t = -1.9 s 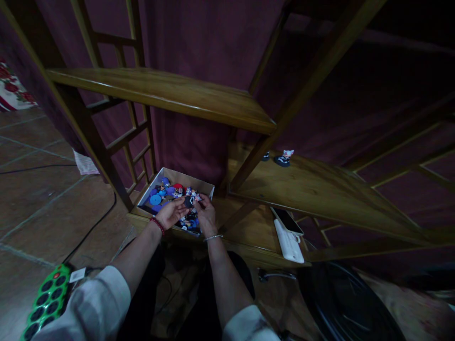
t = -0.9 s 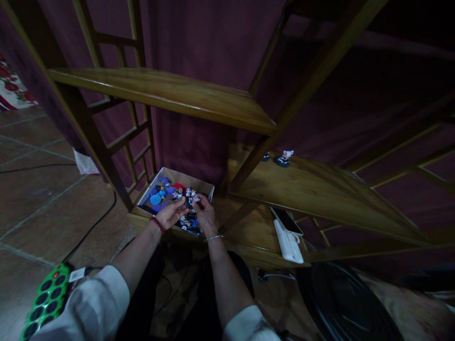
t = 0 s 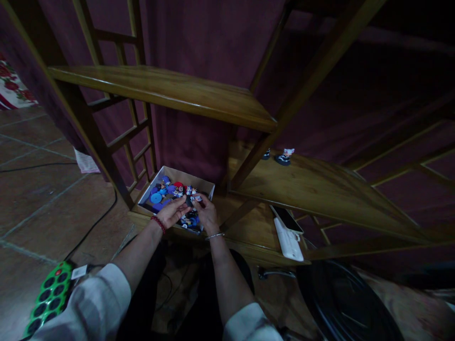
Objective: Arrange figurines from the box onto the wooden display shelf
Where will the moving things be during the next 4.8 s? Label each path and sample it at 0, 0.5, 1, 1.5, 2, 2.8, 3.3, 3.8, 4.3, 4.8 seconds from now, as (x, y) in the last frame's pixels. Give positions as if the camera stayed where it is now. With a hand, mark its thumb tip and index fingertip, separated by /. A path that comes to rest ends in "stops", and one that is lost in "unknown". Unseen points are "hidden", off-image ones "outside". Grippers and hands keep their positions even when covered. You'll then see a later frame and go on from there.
left hand: (186, 197)/(186, 200) (186, 200)/(188, 199) (186, 199)/(188, 200) (186, 199)/(189, 200) (187, 199)/(188, 200) (188, 200)/(189, 202) (188, 201)/(186, 203) (189, 202)/(186, 204) (190, 205)/(186, 205) (190, 207)/(187, 202)

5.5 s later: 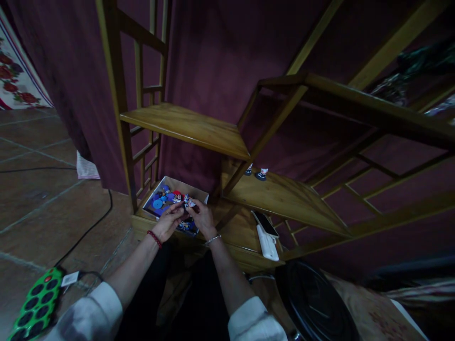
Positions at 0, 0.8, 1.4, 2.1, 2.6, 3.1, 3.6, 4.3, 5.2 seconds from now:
left hand: (184, 211)/(184, 204) (181, 208)/(181, 198) (178, 204)/(180, 196) (180, 208)/(181, 200) (184, 213)/(185, 199) (186, 218)/(185, 202) (187, 221)/(184, 203) stops
right hand: (188, 208)/(188, 202) (191, 203)/(186, 194) (190, 199)/(186, 190) (188, 205)/(184, 199) (190, 207)/(187, 201) (191, 210)/(189, 204) (189, 211)/(189, 210) (189, 213)/(188, 212) (188, 217)/(186, 214)

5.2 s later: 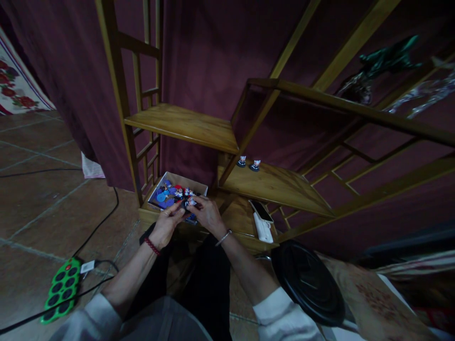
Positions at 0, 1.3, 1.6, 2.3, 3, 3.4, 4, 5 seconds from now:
right hand: (189, 206)/(186, 203) (190, 208)/(186, 204) (190, 206)/(188, 196) (189, 204)/(187, 196) (189, 201)/(189, 194) (190, 201)/(189, 193) (189, 202)/(187, 196) (188, 207)/(187, 202)

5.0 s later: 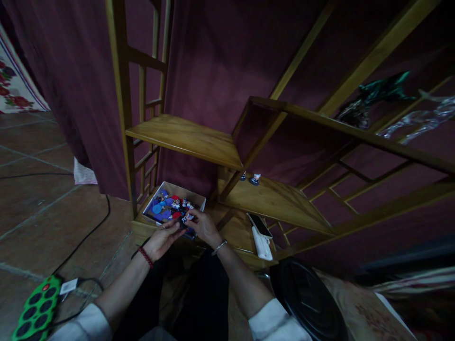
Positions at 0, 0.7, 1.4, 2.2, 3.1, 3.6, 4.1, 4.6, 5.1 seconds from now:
small white cat figurine on black base: (186, 219) (183, 217) (183, 217) (182, 220) (177, 217) (177, 216) (179, 217) stops
right hand: (186, 222)/(185, 217) (184, 219)/(181, 214) (184, 219)/(182, 214) (183, 222)/(180, 221) (178, 221)/(176, 218) (178, 218)/(176, 217) (181, 218)/(178, 217) stops

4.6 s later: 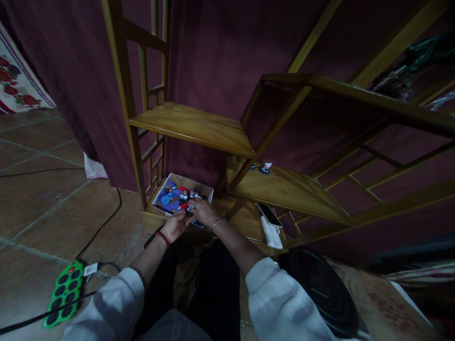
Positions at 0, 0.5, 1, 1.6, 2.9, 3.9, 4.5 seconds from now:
left hand: (187, 212)/(185, 212) (187, 210)/(185, 209) (187, 209)/(188, 202) (186, 207)/(185, 205) (186, 207)/(187, 208) (186, 211)/(186, 212) (189, 215)/(187, 214)

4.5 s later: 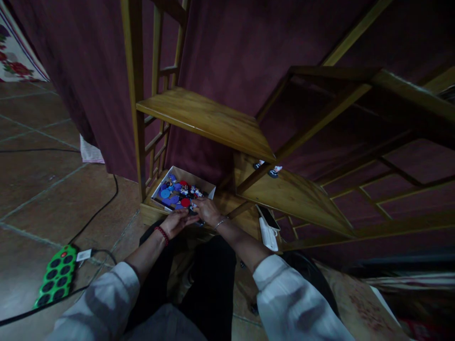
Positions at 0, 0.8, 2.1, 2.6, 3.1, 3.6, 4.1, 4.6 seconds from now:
small white cat figurine on black base: (193, 209) (192, 211) (199, 214) (204, 207) (208, 207) (204, 205) (232, 207) (254, 212)
left hand: (190, 212)/(188, 212) (190, 213)/(190, 212) (196, 212)/(198, 212) (202, 207)/(202, 208) (206, 208)/(207, 207) (202, 208)/(204, 205) (234, 218)/(237, 206) (255, 223)/(257, 211)
right hand: (193, 209)/(191, 208) (195, 212)/(190, 209) (199, 215)/(198, 211) (208, 209)/(203, 204) (210, 209)/(207, 200) (206, 205)/(202, 198) (236, 210)/(230, 201) (253, 222)/(252, 206)

